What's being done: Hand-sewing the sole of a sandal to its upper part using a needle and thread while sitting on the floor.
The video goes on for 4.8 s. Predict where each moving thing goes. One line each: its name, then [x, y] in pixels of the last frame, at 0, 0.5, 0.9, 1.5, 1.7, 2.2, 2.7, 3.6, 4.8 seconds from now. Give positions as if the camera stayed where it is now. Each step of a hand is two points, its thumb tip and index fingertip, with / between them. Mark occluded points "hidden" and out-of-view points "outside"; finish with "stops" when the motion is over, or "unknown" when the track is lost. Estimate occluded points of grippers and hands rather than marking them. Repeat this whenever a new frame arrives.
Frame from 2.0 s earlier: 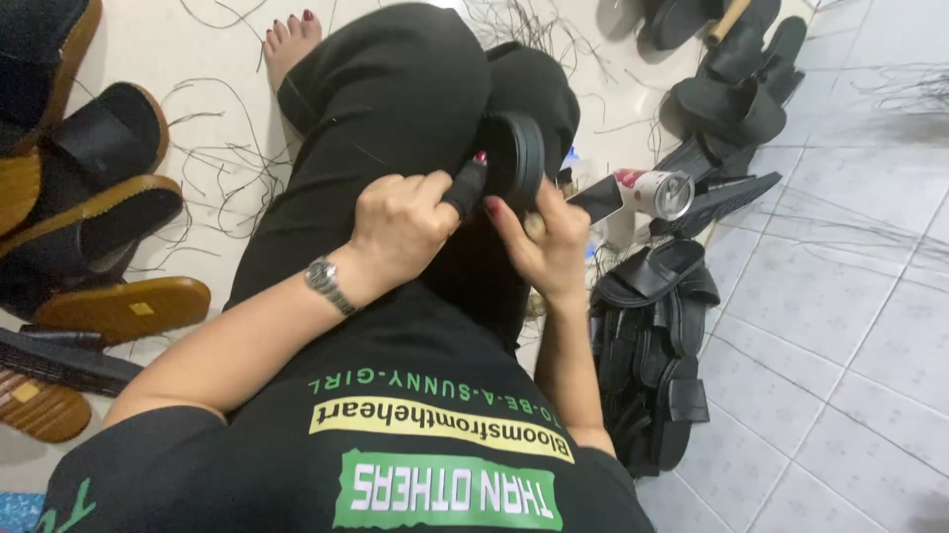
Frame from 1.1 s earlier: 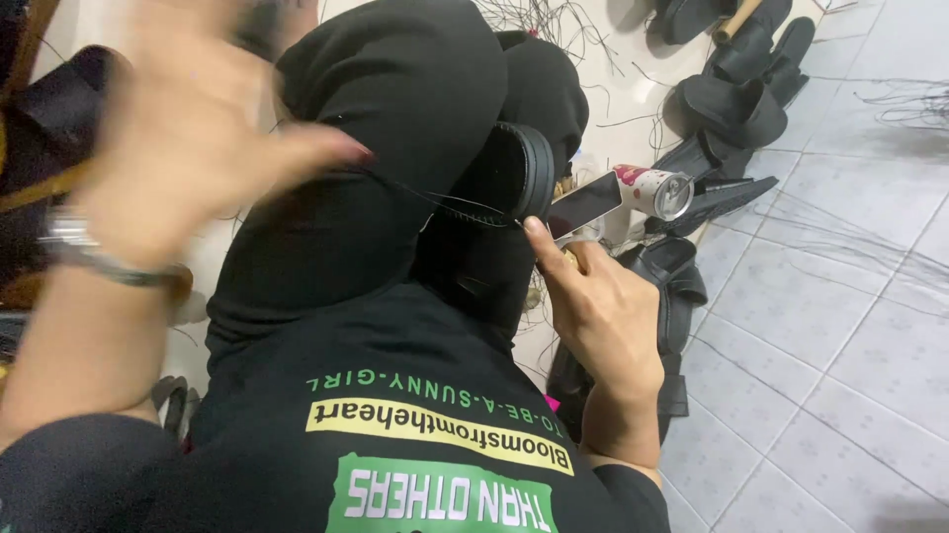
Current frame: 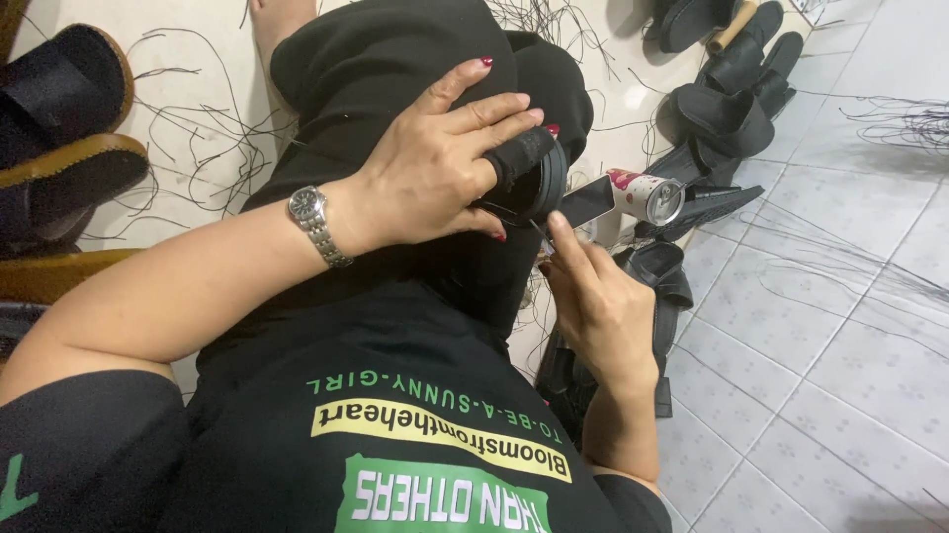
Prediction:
black sandal: [540, 181] [536, 190] [533, 185] [534, 185] [534, 185] [536, 193] [535, 195] [535, 209] [524, 184]
wooden-handled sewing awl: [546, 240] [538, 241] [531, 233] [533, 247] [538, 250] [580, 312] [573, 294] [585, 288] [551, 282]
black sewing thread: hidden hidden hidden [514, 235] [516, 234] [528, 259] [521, 257] [507, 248] [505, 238]
left hand: [494, 222]/[509, 152] [488, 230]/[480, 192] [488, 221]/[488, 181] [496, 268]/[504, 263] [498, 249]/[494, 235] [499, 237]/[506, 204] [497, 237]/[502, 212] [490, 258]/[475, 241] [498, 214]/[444, 221]
right hand: [554, 264]/[554, 216] [548, 258]/[542, 234] [543, 251]/[536, 227] [540, 260]/[538, 238] [540, 262]/[541, 239] [535, 295]/[541, 284] [521, 293]/[526, 287] [548, 291]/[548, 297] [513, 249]/[512, 258]

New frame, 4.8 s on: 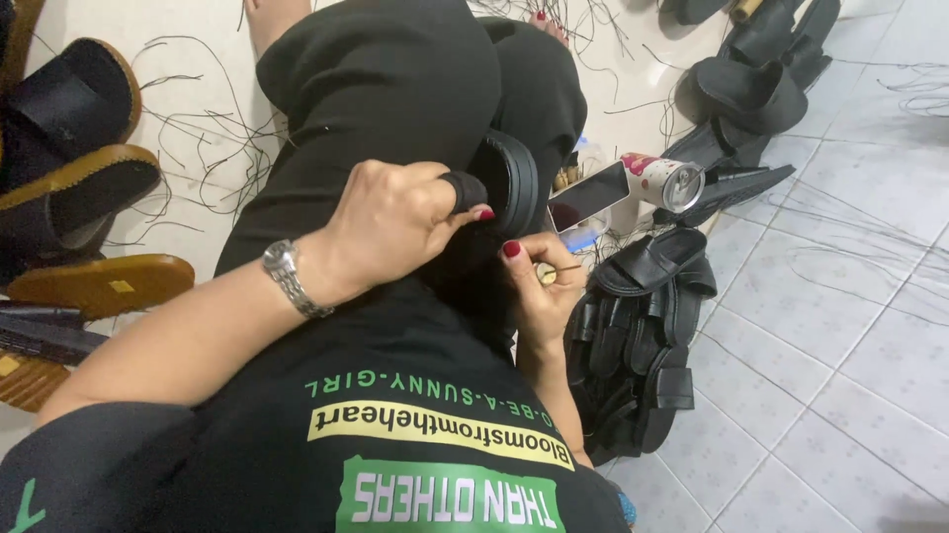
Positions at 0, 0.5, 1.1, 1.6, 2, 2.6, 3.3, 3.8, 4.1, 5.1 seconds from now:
black sandal: [507, 181] [507, 181] [507, 181] [521, 173] [516, 173] [512, 176] [500, 187] [500, 187] [500, 187] [494, 195]
wooden-handled sewing awl: [547, 274] [545, 259] [541, 238] [533, 224] [526, 218] [516, 221] [512, 248] [505, 244] [502, 241] [555, 290]
black sewing thread: [497, 231] [472, 290] [458, 204] hidden hidden hidden [461, 219] [476, 230] [486, 232] [486, 256]
left hand: [486, 206]/[432, 216] [472, 227]/[430, 234] [396, 174]/[301, 140] [481, 215]/[474, 182] [478, 213]/[466, 178] [471, 212]/[467, 169] [443, 262]/[423, 248] [469, 269]/[475, 247] [464, 254]/[466, 236] [469, 241]/[466, 212]
right hand: [507, 241]/[506, 251] [481, 374]/[461, 346] [550, 253]/[531, 215] [549, 260]/[529, 214] [542, 251]/[529, 211] [534, 237]/[524, 208] [509, 258]/[519, 240] [522, 268]/[514, 244] [522, 270]/[507, 242] [509, 296]/[514, 293]

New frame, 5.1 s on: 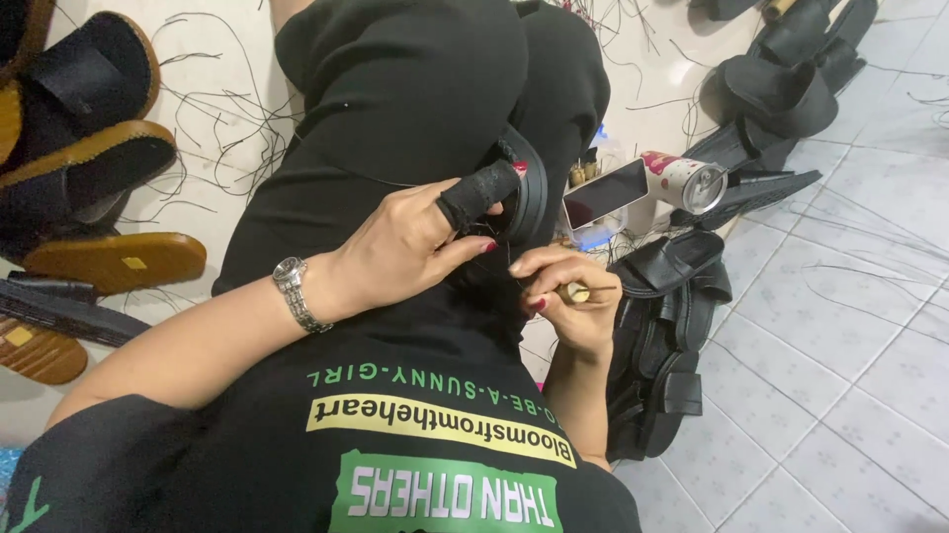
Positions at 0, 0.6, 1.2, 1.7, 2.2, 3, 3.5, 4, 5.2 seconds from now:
black sandal: [520, 192] [511, 184] [521, 194] [518, 179] [518, 179] [518, 179] [518, 179] [529, 173] [524, 181]
wooden-handled sewing awl: [577, 293] [593, 296] [587, 290] [781, 363] [553, 282] [544, 256] [538, 237] [539, 225] [524, 243]
black sewing thread: [507, 255] [503, 252] [487, 240] [446, 185] [502, 242] [488, 226] [467, 203] hidden hidden
left hand: [491, 239]/[490, 209] [465, 230]/[463, 224] [452, 257]/[434, 246] outside/[109, 17] [484, 224]/[422, 224] [386, 193]/[375, 183] [401, 171]/[319, 102] [495, 213]/[482, 188] [500, 205]/[512, 174]
right hand: [529, 296]/[533, 293] [546, 298]/[558, 293] [553, 282]/[538, 278] [800, 375]/[823, 363] [509, 259]/[515, 266] [518, 380]/[489, 365] [561, 264]/[540, 221] [558, 267]/[538, 215] [546, 275]/[538, 246]

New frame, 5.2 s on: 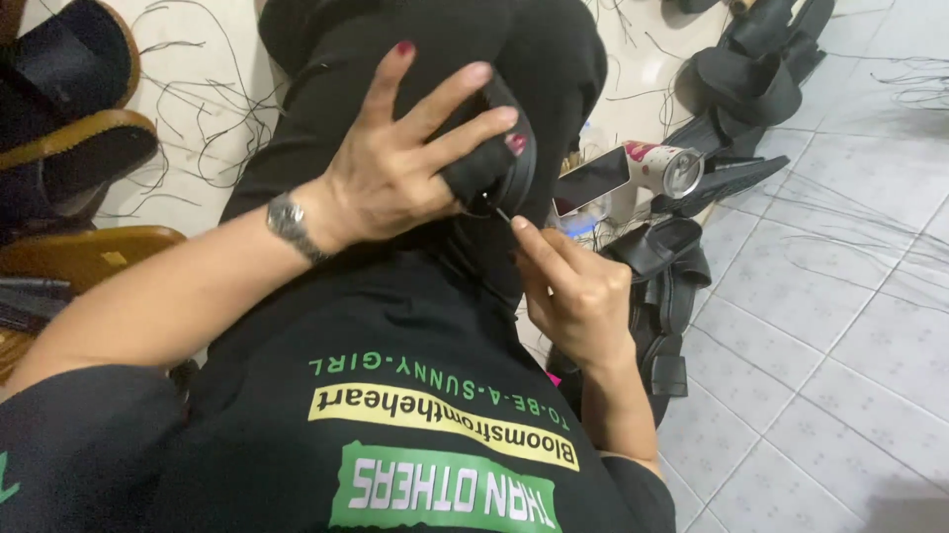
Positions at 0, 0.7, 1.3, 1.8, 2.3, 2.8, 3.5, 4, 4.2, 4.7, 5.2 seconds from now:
black sandal: [507, 155] [500, 164] [500, 168] [499, 180] [491, 186] [495, 165] [495, 165] [495, 165] [495, 165] [509, 173] [505, 166]
wooden-handled sewing awl: [509, 221] [512, 231] [559, 294] [561, 280] [557, 269] [783, 351] [539, 256] [532, 242] [529, 235] [517, 220] [511, 210]
black sewing thread: hidden [482, 217] [501, 235] [498, 249] [474, 234] [432, 171] [485, 216] [464, 202] [439, 194] hidden hidden
left hand: [483, 183]/[495, 151] [461, 228]/[462, 210] [449, 224]/[463, 206] [472, 230]/[472, 194] [448, 252]/[427, 236] outside/[97, 17] [472, 189]/[424, 203] [377, 167]/[348, 181] [49, 13]/[57, 14] [473, 226]/[454, 187] [478, 209]/[454, 186]
right hand: [530, 252]/[522, 222] [519, 247]/[519, 223] [509, 301]/[524, 258] [501, 288]/[512, 282] [526, 283]/[522, 281] [857, 362]/[865, 369] [493, 230]/[495, 246] [522, 373]/[494, 352] [546, 266]/[531, 224] [552, 256]/[524, 208] [540, 251]/[514, 206]

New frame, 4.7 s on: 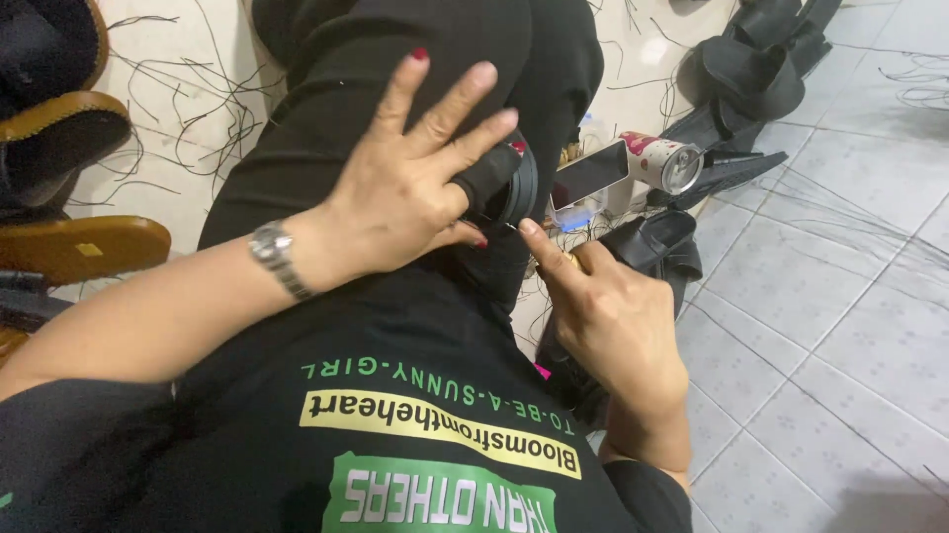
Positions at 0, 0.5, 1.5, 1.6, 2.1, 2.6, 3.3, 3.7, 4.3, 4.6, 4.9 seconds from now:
black sandal: [515, 184] [512, 178] [512, 188] [507, 186] [513, 183] [508, 193] [513, 206] [513, 204] [514, 193] [503, 182] [510, 200]
wooden-handled sewing awl: [522, 232] [516, 220] [519, 230] [516, 230] [517, 232] [517, 256] [546, 285] [542, 277] [502, 236] [503, 244] [510, 251]
left hand: [475, 235]/[456, 195] [480, 218]/[456, 195] [480, 227]/[464, 192] [482, 227]/[465, 193] [490, 242]/[452, 208] [451, 206]/[445, 204] [495, 203]/[476, 201] [498, 205]/[484, 201] [499, 186]/[486, 191] [470, 261]/[450, 221] [488, 241]/[483, 199]
right hand: [557, 270]/[530, 221] [544, 263]/[520, 218] [549, 269]/[525, 228] [544, 271]/[523, 230] [544, 275]/[525, 235] [532, 283]/[531, 256] [543, 298]/[518, 245] [538, 289]/[518, 242] [514, 271]/[508, 238] [520, 277]/[520, 246] [548, 303]/[536, 256]

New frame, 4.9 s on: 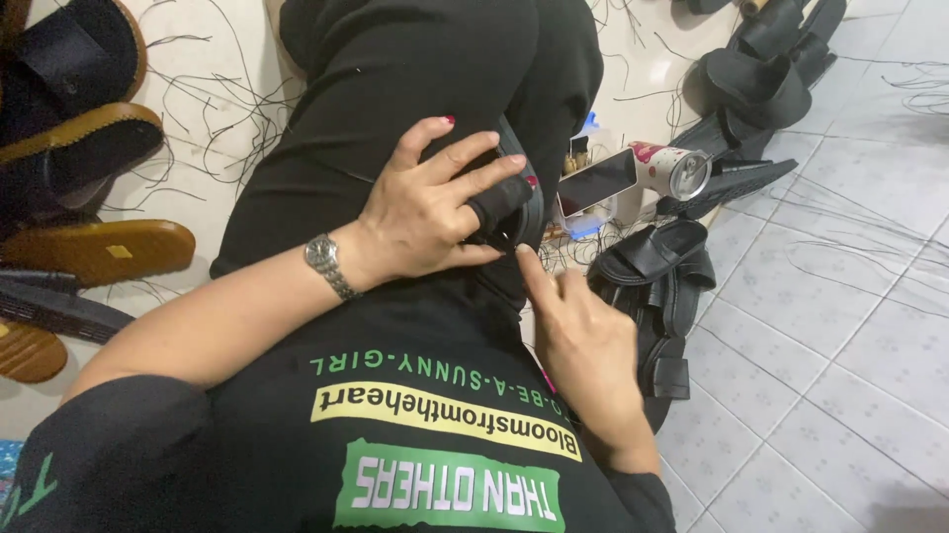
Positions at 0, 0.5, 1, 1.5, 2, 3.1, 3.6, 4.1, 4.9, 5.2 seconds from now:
black sandal: [516, 195] [509, 189] [512, 193] [511, 192] [512, 192] [506, 181] [506, 181] [498, 184] stops
wooden-handled sewing awl: [516, 247] [505, 238] [541, 262] [537, 260] hidden [513, 244] [508, 251] [563, 301] [581, 281] [543, 284]
black sewing thread: hidden hidden hidden hidden hidden [476, 226] [491, 251] [502, 262] [508, 252] [466, 245]
left hand: [495, 237]/[490, 196] [459, 183]/[440, 193] [502, 178]/[480, 179] [496, 193]/[486, 177] [497, 187]/[483, 176] [449, 262]/[437, 248] [463, 257]/[474, 240] [471, 238]/[478, 211] [478, 237]/[469, 222] [453, 268]/[413, 258]
right hand: [553, 299]/[541, 250] [532, 277]/[515, 236] [529, 282]/[514, 227] [525, 275]/[511, 229] [524, 280]/[510, 228] [522, 266]/[528, 242] [532, 281]/[521, 248] [506, 297]/[516, 289] [537, 287]/[545, 290] [508, 275]/[497, 263]

